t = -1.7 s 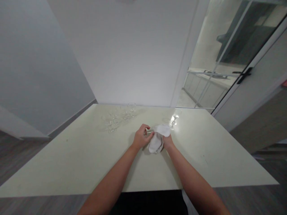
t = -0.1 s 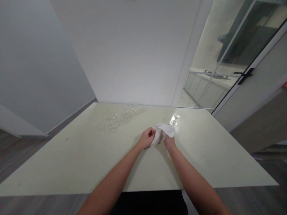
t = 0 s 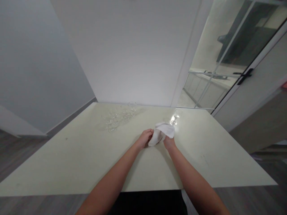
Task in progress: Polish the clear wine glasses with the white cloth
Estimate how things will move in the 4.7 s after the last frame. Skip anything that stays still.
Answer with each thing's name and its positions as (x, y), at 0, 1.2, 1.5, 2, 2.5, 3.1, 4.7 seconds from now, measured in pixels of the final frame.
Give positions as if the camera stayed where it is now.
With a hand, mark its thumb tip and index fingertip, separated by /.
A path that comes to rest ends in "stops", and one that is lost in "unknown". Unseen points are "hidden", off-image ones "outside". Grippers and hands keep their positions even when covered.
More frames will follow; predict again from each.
left hand: (155, 134)/(154, 136) (155, 131)/(154, 133) (153, 134)/(154, 131) (159, 137)/(161, 133) (159, 135)/(160, 136) (155, 130)/(157, 140) (157, 138)/(153, 143)
right hand: (163, 129)/(162, 127) (162, 130)/(162, 128) (159, 131)/(161, 127) (160, 130)/(160, 127) (160, 131)/(159, 129) stops

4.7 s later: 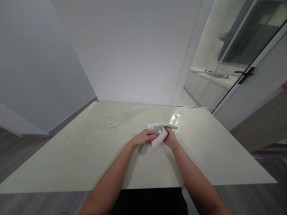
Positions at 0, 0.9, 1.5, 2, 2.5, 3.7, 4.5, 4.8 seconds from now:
white cloth: (160, 134) (162, 140) (161, 141) (160, 141) (159, 141) (160, 141) (155, 142) (159, 147)
clear wine glass: (155, 134) (154, 136) (153, 133) (154, 134) (152, 135) (152, 135) (152, 129) (152, 130)
left hand: (157, 137)/(154, 142) (157, 140)/(152, 137) (158, 136)/(155, 129) (159, 138)/(154, 129) (158, 134)/(154, 134) (156, 133)/(153, 135) (152, 127)/(155, 126) (149, 128)/(156, 127)
right hand: (163, 127)/(158, 129) (158, 137)/(158, 137) (156, 134)/(155, 136) (155, 136)/(155, 137) (157, 136)/(156, 136) (155, 137)/(156, 137) (151, 138)/(151, 137) (154, 135)/(152, 136)

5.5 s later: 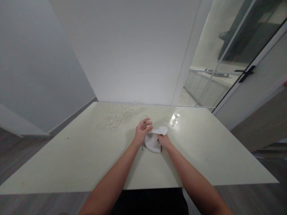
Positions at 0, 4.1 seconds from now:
clear wine glass: (148, 127) (174, 120)
left hand: (151, 127)/(148, 119) (164, 129)/(162, 124)

